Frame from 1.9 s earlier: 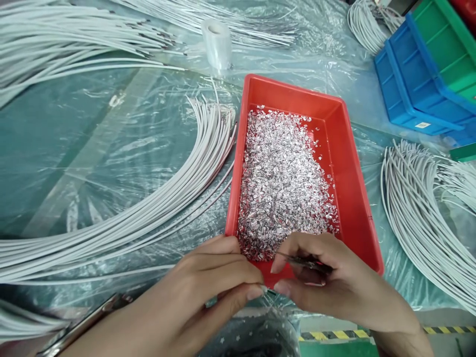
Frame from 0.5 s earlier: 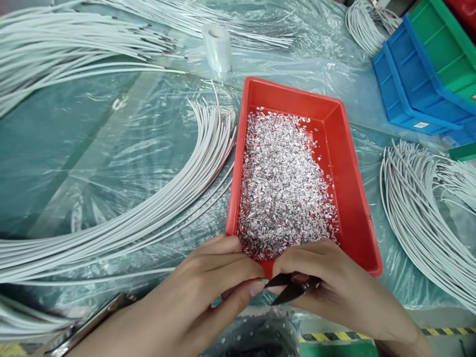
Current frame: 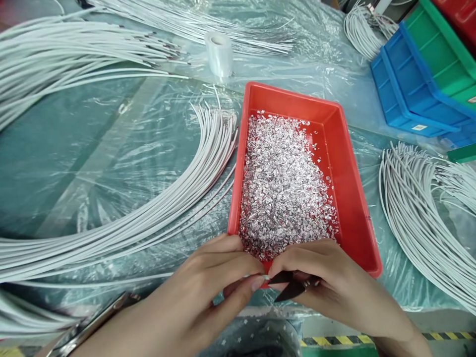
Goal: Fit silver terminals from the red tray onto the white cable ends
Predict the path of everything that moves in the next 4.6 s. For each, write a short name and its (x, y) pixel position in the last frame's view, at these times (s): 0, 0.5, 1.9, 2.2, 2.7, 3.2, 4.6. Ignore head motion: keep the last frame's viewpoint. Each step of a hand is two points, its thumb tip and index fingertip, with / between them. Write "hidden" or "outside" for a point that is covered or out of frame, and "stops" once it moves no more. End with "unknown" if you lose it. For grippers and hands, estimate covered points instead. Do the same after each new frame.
black thread snips: (295, 283) (293, 294) (289, 259) (283, 261) (283, 262) (281, 263) (286, 250)
white cable: (112, 282) (111, 287) (90, 285) (90, 282) (87, 278) (95, 277) (82, 279)
left hand: (253, 276)/(271, 293) (249, 277)/(266, 294) (250, 266)/(259, 286) (248, 266)/(257, 282) (246, 269)/(261, 273) (245, 270)/(260, 273) (240, 267)/(257, 263)
right hand: (275, 287)/(269, 289) (286, 284)/(271, 291) (280, 271)/(267, 249) (279, 280)/(267, 250) (276, 274)/(268, 253) (271, 280)/(257, 257) (276, 255)/(268, 253)

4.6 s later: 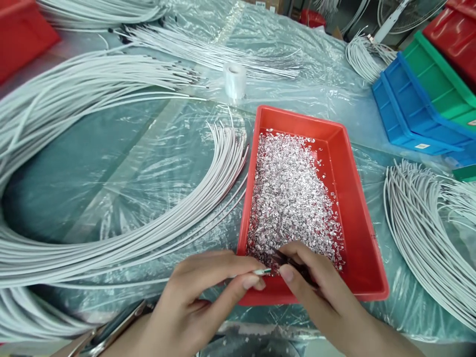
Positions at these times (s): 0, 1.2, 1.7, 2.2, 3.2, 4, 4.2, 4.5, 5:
black thread snips: (294, 266) (293, 302) (292, 300) (293, 294) (310, 299) (304, 288) stops
white cable: (119, 285) (142, 278) (140, 279) (141, 280) (117, 298) (117, 300) (117, 300) (120, 299) (119, 298)
left hand: (251, 281)/(268, 278) (264, 285)/(277, 281) (265, 288)/(276, 285) (265, 290)/(277, 286) (253, 276)/(255, 296) (252, 280)/(259, 292) (253, 280)/(259, 293) (252, 282)/(260, 291) (252, 279)/(263, 286)
right hand: (285, 271)/(276, 267) (286, 289)/(274, 287) (283, 287)/(272, 289) (285, 289)/(275, 287) (276, 277)/(274, 284) stops

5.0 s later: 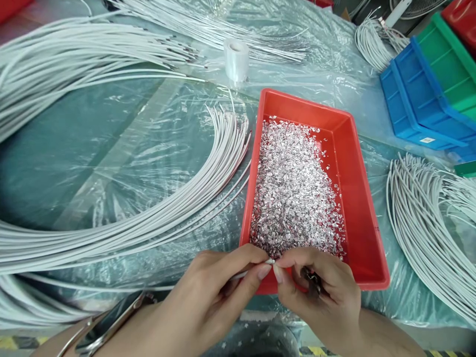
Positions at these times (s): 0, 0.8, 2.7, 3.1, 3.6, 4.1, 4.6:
black thread snips: (312, 282) (311, 285) hidden (387, 215) (377, 217) (327, 215) (319, 230)
white cable: hidden hidden hidden (241, 231) (169, 256) (158, 248) (152, 240)
left hand: (256, 270)/(267, 276) (256, 271)/(271, 262) (219, 231)/(218, 216) (216, 238)/(217, 248) (281, 199)/(278, 211) (280, 213)/(281, 228) (280, 216)/(286, 229)

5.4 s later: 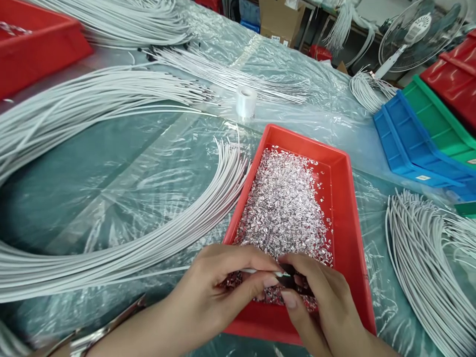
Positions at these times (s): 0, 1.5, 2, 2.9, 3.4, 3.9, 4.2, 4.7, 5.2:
black thread snips: (295, 281) (295, 284) (293, 289) (322, 297) (315, 290) (317, 298) (318, 298) (323, 294) (333, 304)
white cable: (141, 276) (137, 286) (154, 276) (177, 263) (181, 262) (184, 262) (186, 261) (185, 264) (170, 274)
left hand: (271, 271)/(282, 283) (262, 282)/(272, 280) unknown
right hand: (293, 289)/(281, 266) (284, 289)/(266, 260) (280, 297)/(266, 268) (292, 296)/(284, 292) (286, 298)/(286, 303) (289, 302)/(282, 305) (291, 303)/(284, 302) (291, 293)/(289, 301) (287, 288)/(291, 286)

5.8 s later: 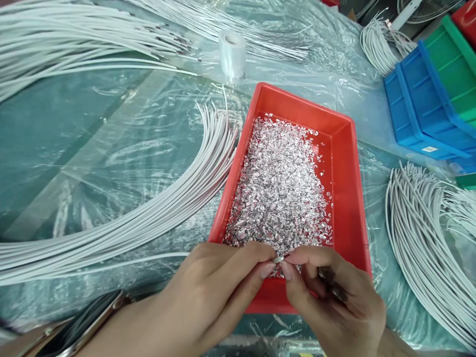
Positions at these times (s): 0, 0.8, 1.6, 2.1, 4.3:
black thread snips: (332, 285) (334, 289) (333, 287) (330, 289) (383, 187)
left hand: (259, 266)/(273, 274) (265, 267)/(278, 259) (263, 273)/(275, 262) (266, 273)/(277, 261) (181, 343)/(189, 338)
right hand: (287, 261)/(286, 269) (291, 262)/(288, 271) (289, 263)/(288, 273) (286, 263)/(284, 274) (363, 184)/(361, 179)

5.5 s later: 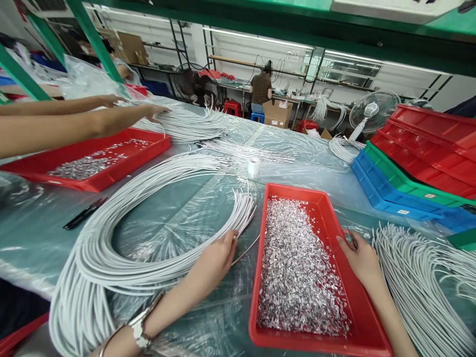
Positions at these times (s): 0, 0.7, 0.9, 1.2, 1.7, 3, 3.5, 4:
black thread snips: (352, 240) (338, 242) (338, 241) (338, 240) (321, 266) (305, 280) (305, 278) (306, 285)
white cable: (244, 253) (210, 282) (210, 283) (208, 282) (212, 278) (210, 275) (212, 274) (218, 269)
left hand: (244, 246)/(243, 240) (290, 266)/(290, 269) (285, 270)/(285, 279) (283, 262)/(279, 279) (286, 269)/(280, 280) (286, 276)/(286, 285) (285, 283)/(287, 290) (282, 274)/(286, 281)
right hand: (339, 236)/(343, 234) (328, 239)/(333, 235) (329, 238)/(334, 235) (330, 237)/(335, 232) (314, 269)/(303, 256) (297, 286)/(285, 264) (293, 285)/(283, 262) (292, 283)/(281, 267)

